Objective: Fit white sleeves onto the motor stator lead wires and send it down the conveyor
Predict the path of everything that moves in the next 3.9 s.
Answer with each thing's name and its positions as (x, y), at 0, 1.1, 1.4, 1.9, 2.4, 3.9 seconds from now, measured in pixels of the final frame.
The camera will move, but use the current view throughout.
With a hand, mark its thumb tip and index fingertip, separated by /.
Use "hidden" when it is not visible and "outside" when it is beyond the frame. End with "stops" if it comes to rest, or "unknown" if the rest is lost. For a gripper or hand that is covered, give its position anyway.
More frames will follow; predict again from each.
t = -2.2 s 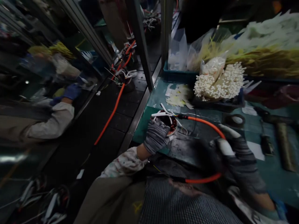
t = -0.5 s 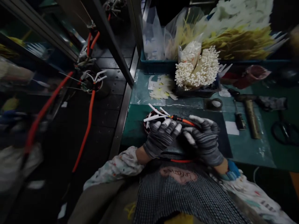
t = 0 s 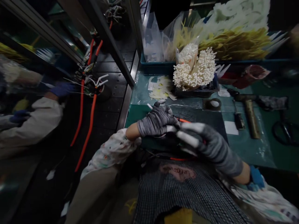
motor stator with orange cable: (161, 121) (155, 123) (155, 123) (156, 124) (156, 124) (161, 131)
left hand: (176, 128)/(177, 126) (141, 93)/(145, 91) (151, 82)/(150, 75) (150, 110)/(149, 108) (161, 140)/(162, 132) (159, 145)/(156, 123)
right hand: (188, 141)/(181, 135) (171, 121)/(167, 119) (167, 127)/(165, 125) (179, 122)/(173, 119) (175, 123)/(170, 119) unknown

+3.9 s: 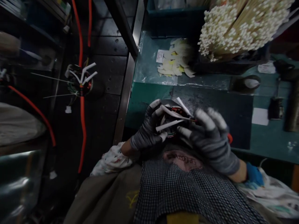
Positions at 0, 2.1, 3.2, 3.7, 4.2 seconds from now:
motor stator with orange cable: (171, 118) (170, 105) (169, 105) (171, 105) (169, 103)
thin white tie: hidden hidden (208, 126) (184, 127) hidden
left hand: (166, 133)/(166, 108) (165, 112)/(166, 98) (169, 122)/(174, 115) (177, 121)/(173, 116) (179, 119)/(176, 116)

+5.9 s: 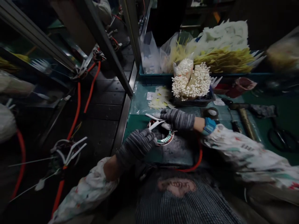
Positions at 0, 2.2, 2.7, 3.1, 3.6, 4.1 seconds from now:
left hand: (152, 142)/(155, 142) (162, 142)/(159, 139) stops
right hand: (159, 125)/(155, 121) (190, 151)/(197, 151) unknown

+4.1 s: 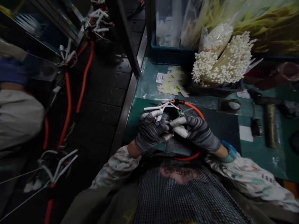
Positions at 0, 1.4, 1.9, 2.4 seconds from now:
motor stator with orange cable: (169, 116) (167, 117) (172, 125) (174, 132)
thin white tie: hidden (169, 132) (174, 153) (189, 164)
left hand: (171, 132)/(167, 128) (168, 110)/(165, 100) (168, 125)/(164, 109) (170, 143)/(171, 124)

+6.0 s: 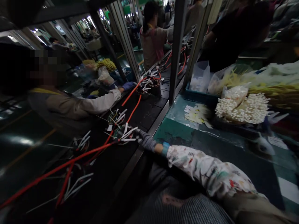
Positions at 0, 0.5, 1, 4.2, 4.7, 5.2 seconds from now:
motor stator with orange cable: (122, 133) (97, 155) (97, 155) (97, 155) hidden hidden
motor stator with orange cable: (150, 85) (150, 85) (150, 85) (176, 137) stops
right hand: (130, 136)/(131, 132) (129, 172)/(118, 160) (188, 147)/(182, 141) (201, 147)/(198, 140) unknown

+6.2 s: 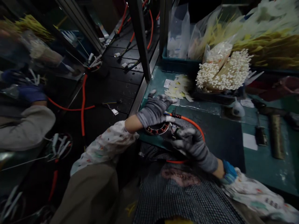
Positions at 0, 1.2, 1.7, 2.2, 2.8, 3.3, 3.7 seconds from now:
motor stator with orange cable: (157, 123) (155, 120) (155, 121) (155, 122) (154, 122) (158, 128) (156, 129)
left hand: (173, 118)/(176, 107) (176, 88)/(175, 85) (151, 84)/(153, 76) (164, 134)/(164, 127) (142, 131)/(142, 126) (157, 145)/(154, 117) (155, 142)/(152, 115)

